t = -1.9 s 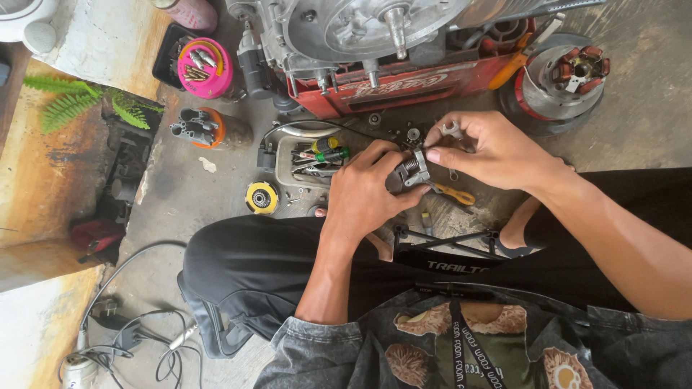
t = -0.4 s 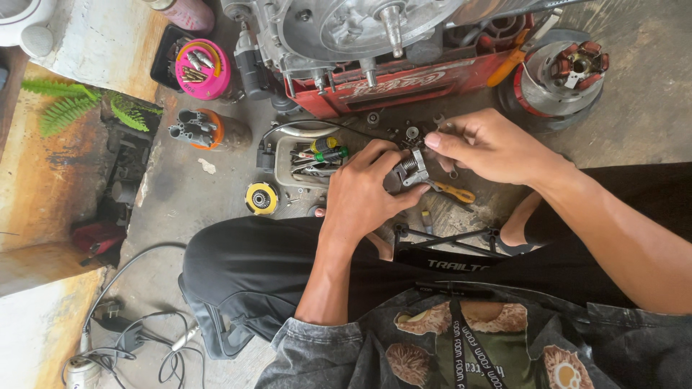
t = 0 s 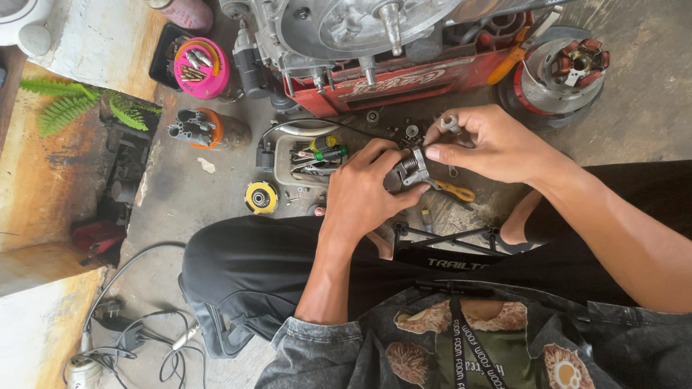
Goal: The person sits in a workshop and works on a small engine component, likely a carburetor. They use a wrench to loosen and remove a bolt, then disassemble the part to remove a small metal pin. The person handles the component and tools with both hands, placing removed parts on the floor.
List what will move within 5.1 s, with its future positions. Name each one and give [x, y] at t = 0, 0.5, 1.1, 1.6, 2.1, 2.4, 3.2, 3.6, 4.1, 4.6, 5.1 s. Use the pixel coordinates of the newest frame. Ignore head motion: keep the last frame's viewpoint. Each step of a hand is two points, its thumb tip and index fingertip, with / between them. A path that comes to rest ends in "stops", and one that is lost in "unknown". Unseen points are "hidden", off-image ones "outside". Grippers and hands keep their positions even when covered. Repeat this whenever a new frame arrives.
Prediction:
small metal wrench: [450, 124] [448, 125] [447, 124] [446, 124] [443, 127] [443, 127] [443, 126] [444, 125] [448, 122] [455, 121] [464, 117]

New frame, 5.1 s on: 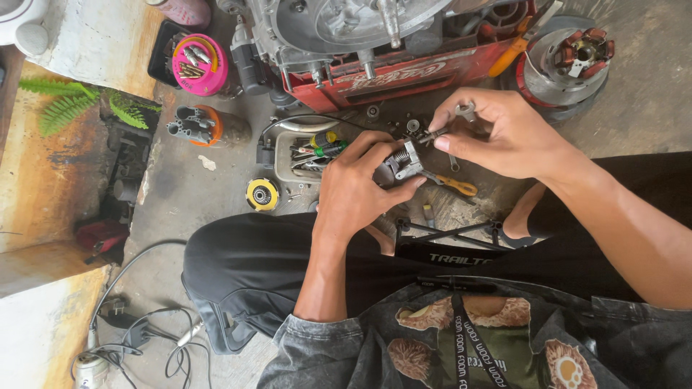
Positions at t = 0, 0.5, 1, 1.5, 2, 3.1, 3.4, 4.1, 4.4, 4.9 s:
grey metal carburetor body: [400, 163] [413, 190] [412, 191] [409, 189] [359, 142] [367, 136] [371, 134] [413, 151] [392, 165] [379, 162]
small metal wrench: [465, 111] [488, 128] [495, 136] [494, 136] [437, 122] hidden hidden hidden hidden hidden
dark threaded bolt with pin: [432, 135] [450, 159] [450, 165] [450, 165] [415, 132] hidden hidden hidden hidden hidden
left hand: [418, 179]/[404, 147] [442, 218]/[431, 163] [442, 216]/[432, 163] [442, 210]/[430, 161] [384, 147]/[356, 123] [389, 148]/[361, 125] [398, 142]/[372, 132] [429, 169]/[397, 154] [410, 170]/[380, 168] [393, 164]/[364, 166]
right hand: [437, 142]/[431, 131] [455, 165]/[452, 151] [456, 175]/[454, 157] [455, 171]/[453, 155] [423, 139]/[420, 128] [417, 152]/[420, 143] [423, 152]/[426, 141] [434, 143]/[437, 136] [438, 166]/[439, 156] [431, 162]/[434, 155]

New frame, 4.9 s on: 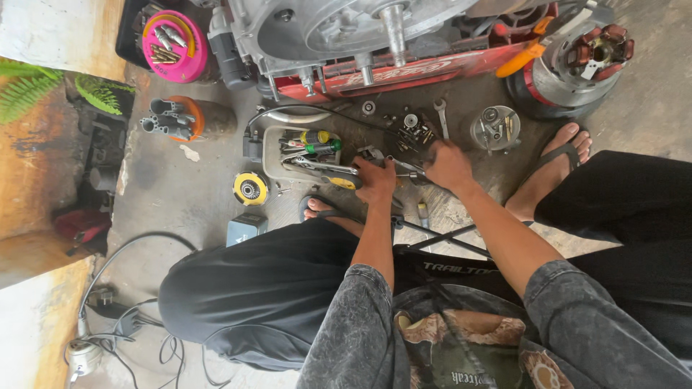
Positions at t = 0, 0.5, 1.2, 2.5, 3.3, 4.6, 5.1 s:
round silver metal cap: [411, 120] [411, 119] [412, 121] [388, 139] [429, 187] [452, 147] [454, 151]
left hand: [388, 162]/[358, 162] [389, 170]/[356, 169] [408, 162]/[366, 160] [368, 140]/[382, 132] [407, 215]/[426, 151] [434, 163]/[460, 122] [437, 166]/[464, 127]
right hand: [428, 162]/[432, 153] [416, 119]/[421, 113] [417, 118]/[419, 116] [417, 129]/[427, 125] [512, 185]/[505, 169] [470, 150]/[465, 147] [474, 158]/[462, 155]

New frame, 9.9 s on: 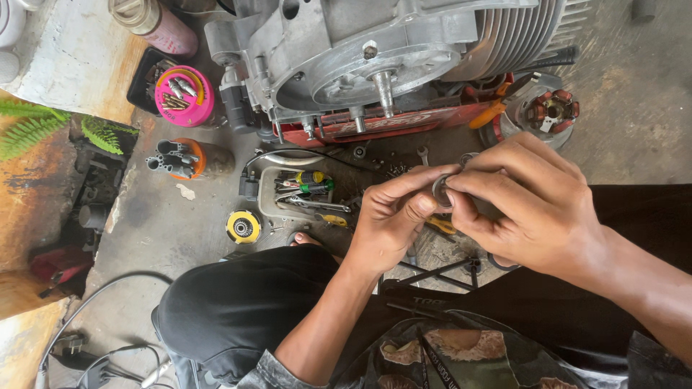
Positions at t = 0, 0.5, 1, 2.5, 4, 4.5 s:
left hand: [431, 203]/[453, 171] [438, 202]/[453, 172] [439, 204]/[454, 172] [434, 203]/[451, 170] [433, 210]/[439, 166] [439, 206]/[442, 170]
right hand: [453, 188]/[456, 183] [453, 186]/[461, 184] [454, 185]/[461, 183] [451, 188]/[455, 189] [469, 198]/[462, 186] [459, 186]/[453, 183]

